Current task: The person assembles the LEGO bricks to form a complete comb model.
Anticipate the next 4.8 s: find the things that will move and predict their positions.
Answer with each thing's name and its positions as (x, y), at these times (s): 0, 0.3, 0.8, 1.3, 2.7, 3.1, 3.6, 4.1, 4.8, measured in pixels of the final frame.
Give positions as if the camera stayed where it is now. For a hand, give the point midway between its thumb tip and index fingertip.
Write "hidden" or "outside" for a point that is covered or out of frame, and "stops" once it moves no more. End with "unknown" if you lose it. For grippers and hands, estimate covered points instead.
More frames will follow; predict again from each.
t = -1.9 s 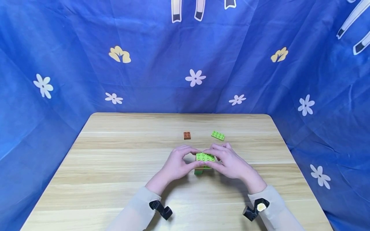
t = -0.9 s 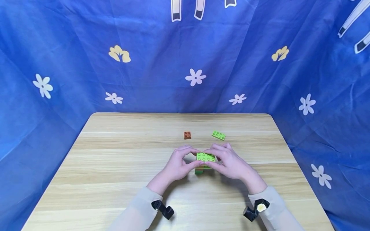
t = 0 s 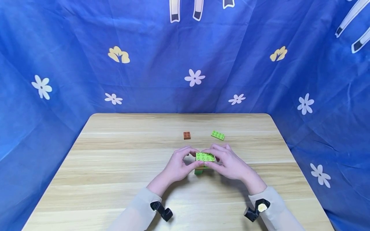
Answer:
left hand: (192, 159) (193, 159) (194, 158) (195, 158) (194, 159) (195, 158) (194, 158) (193, 158) (179, 135)

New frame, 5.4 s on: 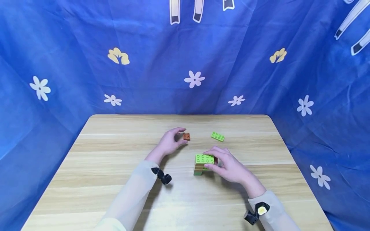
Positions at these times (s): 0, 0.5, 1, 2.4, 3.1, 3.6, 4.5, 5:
brown LEGO brick: (187, 137) (186, 137) (186, 135) (200, 153) (199, 153) (199, 155) (201, 159) (200, 158)
left hand: (176, 135) (177, 137) (177, 136) (192, 155) (191, 155) (191, 157) (192, 160) (196, 159)

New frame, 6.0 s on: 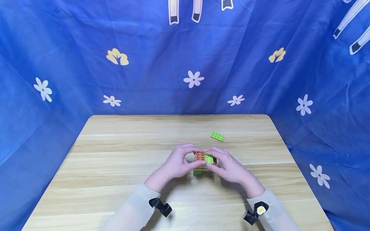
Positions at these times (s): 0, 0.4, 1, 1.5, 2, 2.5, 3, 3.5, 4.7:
right hand: (194, 160) (193, 161) (193, 161) (194, 161) (204, 147) (210, 139) (211, 136) (208, 137) (212, 134)

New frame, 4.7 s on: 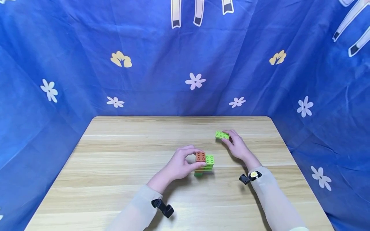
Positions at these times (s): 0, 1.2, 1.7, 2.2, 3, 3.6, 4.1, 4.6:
lime green LEGO plate: (222, 135) (215, 139) (209, 144) (206, 151) (205, 154) stops
right hand: (213, 135) (205, 139) (200, 146) (197, 152) (196, 156) stops

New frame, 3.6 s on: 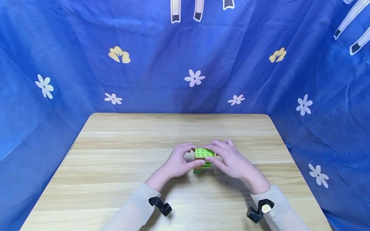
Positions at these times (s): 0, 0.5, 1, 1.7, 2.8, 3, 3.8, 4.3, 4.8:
green and brown LEGO comb assembly: (202, 164) (202, 163) (202, 162) (202, 162) (202, 163) (203, 162) (202, 159) (202, 156) (201, 153)
brown LEGO brick: hidden hidden hidden hidden hidden hidden (199, 155) (198, 148) (199, 145)
lime green LEGO plate: (205, 153) (205, 152) (205, 153) (205, 153) (205, 153) (205, 152) (204, 148) (204, 143) (204, 140)
left hand: (194, 157) (193, 154) (193, 155) (193, 155) (193, 155) (193, 154) (192, 149) (191, 144) (189, 144)
right hand: (194, 155) (194, 154) (194, 154) (194, 155) (195, 155) (195, 153) (196, 151) (197, 148) (198, 146)

